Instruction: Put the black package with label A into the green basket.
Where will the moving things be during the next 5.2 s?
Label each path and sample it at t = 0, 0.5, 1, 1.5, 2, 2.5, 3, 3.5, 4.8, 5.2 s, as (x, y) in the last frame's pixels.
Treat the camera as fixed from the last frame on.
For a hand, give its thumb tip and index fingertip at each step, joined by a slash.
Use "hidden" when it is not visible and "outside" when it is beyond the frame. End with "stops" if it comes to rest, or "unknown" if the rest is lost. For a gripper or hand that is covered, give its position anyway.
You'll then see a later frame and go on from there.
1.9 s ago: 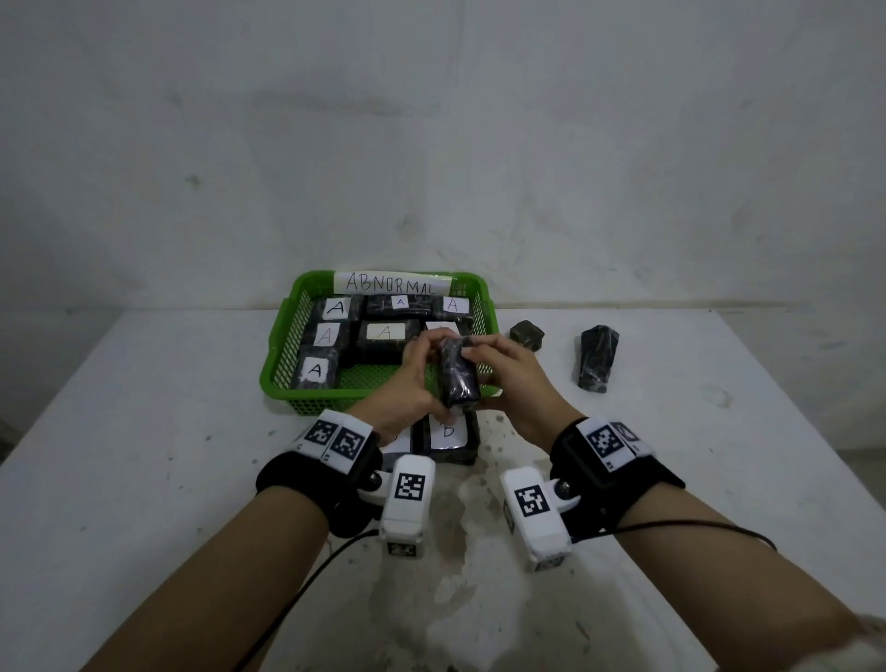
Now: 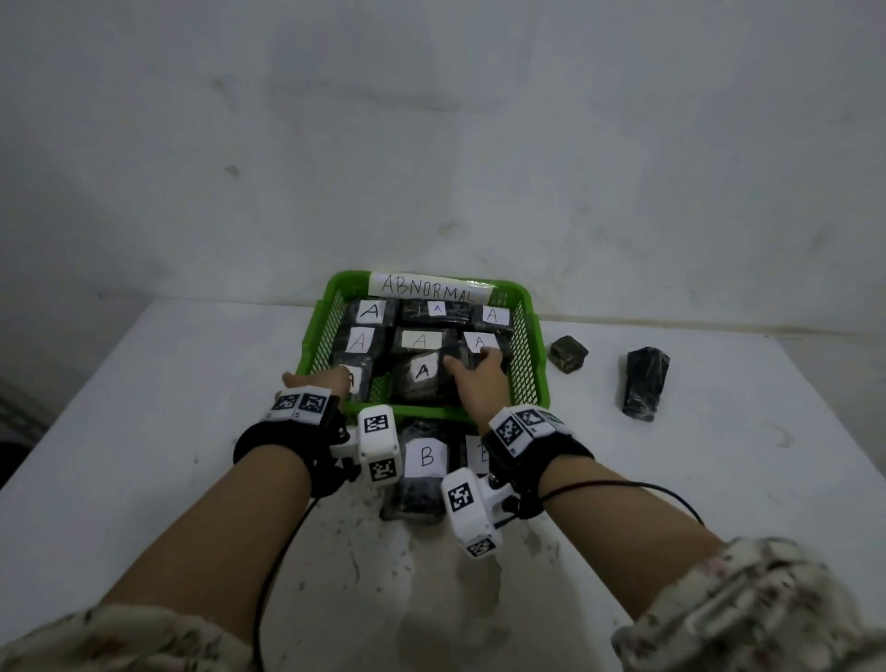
medium black package labeled A: (426, 373) (408, 391) (406, 389) (394, 387) stops
long black package labeled A: (644, 382) (644, 382) (644, 382) (644, 382) (645, 366) (601, 361) (560, 371) (515, 377) (509, 358) (491, 359)
right hand: (447, 353)/(480, 349) (426, 385)/(439, 399) (430, 363)/(448, 352) (591, 368)/(629, 339) (612, 385)/(640, 347) (628, 371)/(608, 336) (586, 323)/(544, 338) (515, 358)/(501, 345) (489, 405)/(500, 335) (515, 347)/(499, 331)

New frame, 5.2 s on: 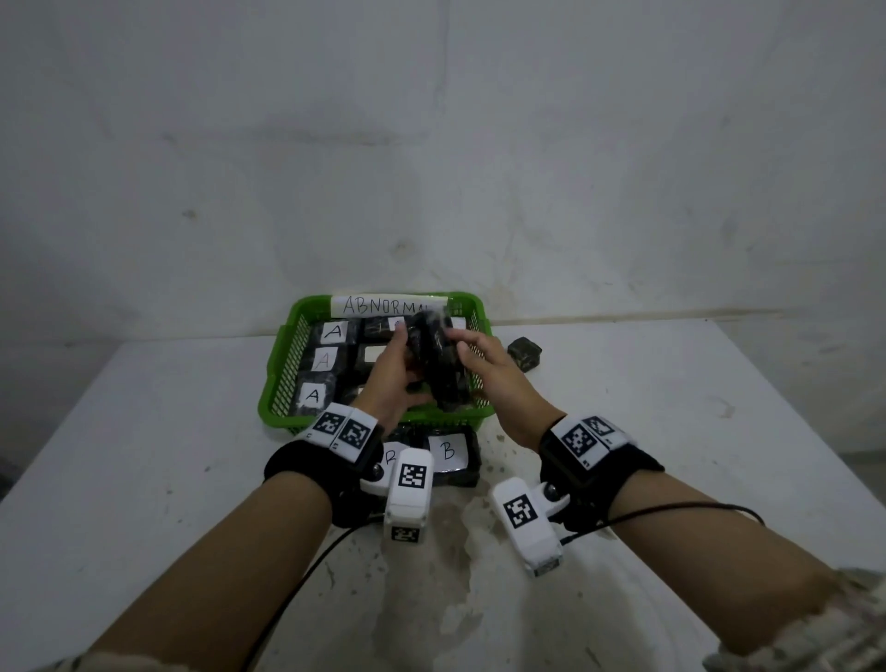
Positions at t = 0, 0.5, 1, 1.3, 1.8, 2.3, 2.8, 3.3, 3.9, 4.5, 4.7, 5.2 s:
long black package labeled A: (439, 359) (449, 387) (449, 372) (446, 365) (449, 357) (449, 359) (446, 380) (452, 374) (442, 370) (436, 366) (423, 367) (442, 380)
left hand: (408, 324)/(439, 333) (441, 330)/(462, 344) (444, 337)/(445, 315) (440, 344)/(435, 309) (439, 351)/(434, 311) (437, 356)/(430, 316) (431, 334)/(433, 333) (437, 329)/(429, 324) (431, 347)/(422, 320) (429, 349)/(404, 318) (430, 346)/(390, 325) (413, 338)/(406, 322)
right hand: (455, 344)/(442, 332) (460, 341)/(443, 341) (457, 342)/(446, 328) (449, 353)/(447, 325) (449, 367)/(447, 327) (432, 399)/(445, 325) (447, 359)/(454, 323) (454, 357)/(442, 327) (444, 366)/(434, 336) (449, 386)/(429, 348) (445, 385)/(438, 349) (441, 384)/(451, 352)

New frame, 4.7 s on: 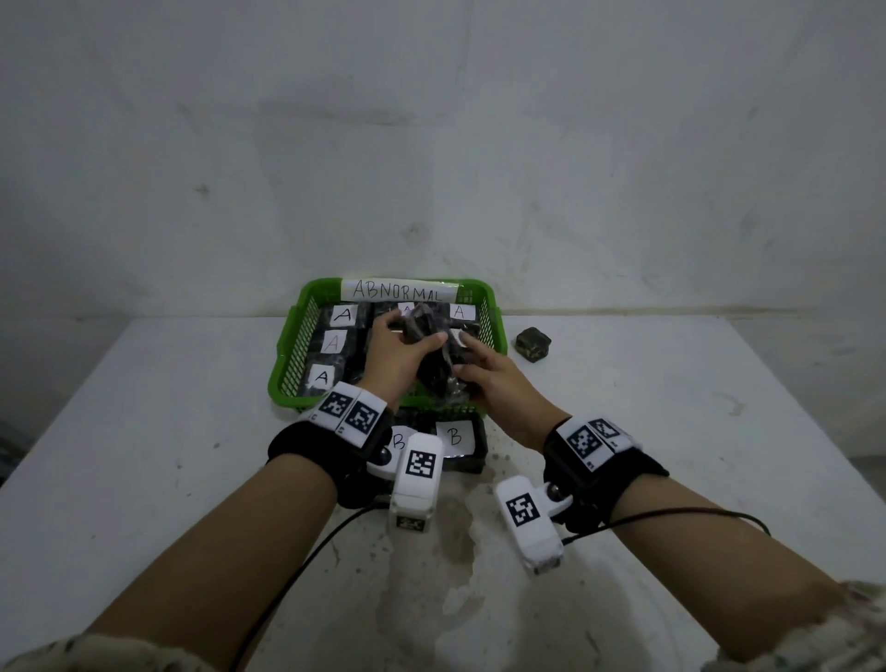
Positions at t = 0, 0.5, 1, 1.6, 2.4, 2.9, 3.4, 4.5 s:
long black package labeled A: (435, 352) (453, 365) (460, 374) (457, 366) (444, 349) (436, 355) (444, 354) (451, 356)
left hand: (442, 331)/(402, 309) (425, 322)/(418, 306) (451, 331)/(454, 310) (449, 324)/(448, 300) (442, 341)/(410, 287) (421, 339)/(431, 340) (425, 344)/(436, 355) (454, 328)/(470, 321)
right hand: (455, 371)/(449, 335) (451, 370)/(462, 338) (455, 335)/(449, 329) (457, 352)/(452, 325) (451, 363)/(456, 313) (453, 342)/(446, 321) (449, 353)/(448, 322) (460, 329)/(442, 333)

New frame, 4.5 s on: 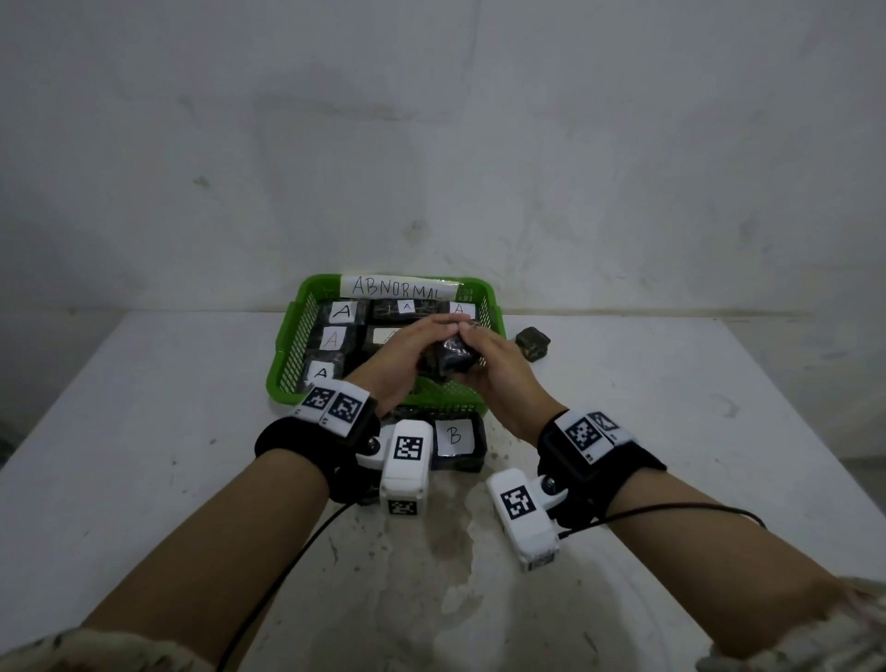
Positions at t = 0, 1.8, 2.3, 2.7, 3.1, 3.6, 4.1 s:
long black package labeled A: (454, 355) (459, 356) (448, 360) (439, 342) (410, 350) stops
left hand: (459, 327)/(474, 320) (377, 361)/(354, 368) unknown
right hand: (463, 327)/(446, 331) (470, 349)/(490, 348) (468, 343)/(487, 339) (465, 327)/(480, 329) (433, 342)/(447, 340) (427, 342)/(437, 340) (430, 339)/(433, 341)

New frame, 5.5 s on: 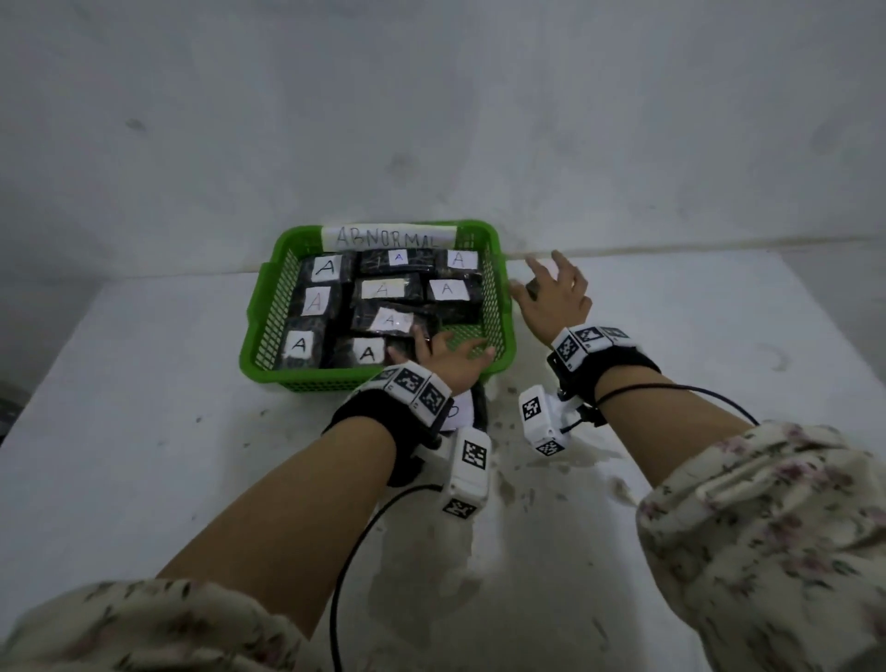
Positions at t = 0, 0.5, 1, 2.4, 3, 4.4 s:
small dark package labeled A: (534, 288) (535, 291) hidden (452, 335) (451, 327) (436, 324)
left hand: (498, 352)/(486, 345) (514, 352)/(501, 361) (492, 354)/(489, 360) (430, 326)/(440, 306) (431, 311)/(442, 291) (416, 308)/(431, 326)
right hand: (512, 282)/(530, 259) (520, 327)/(526, 294) (565, 355)/(557, 340) (446, 308)/(434, 308) (448, 319)/(430, 301) (433, 316)/(433, 314)

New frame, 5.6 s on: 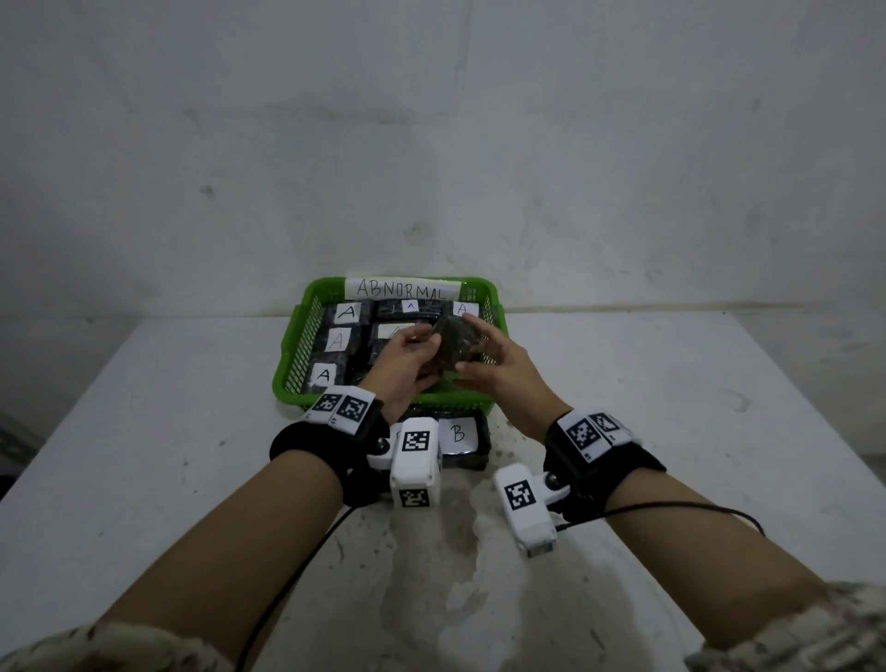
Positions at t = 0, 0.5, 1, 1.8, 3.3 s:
small dark package labeled A: (455, 344) (460, 362) (471, 351) (461, 358) (452, 358)
left hand: (438, 340)/(437, 329) (469, 346)/(463, 340) (445, 354)/(447, 329) (442, 342)/(459, 325) (399, 388)/(396, 380)
right hand: (456, 366)/(459, 318) (480, 334)/(457, 324) (480, 327)/(456, 318) (478, 335)/(460, 368) (458, 356)/(465, 374)

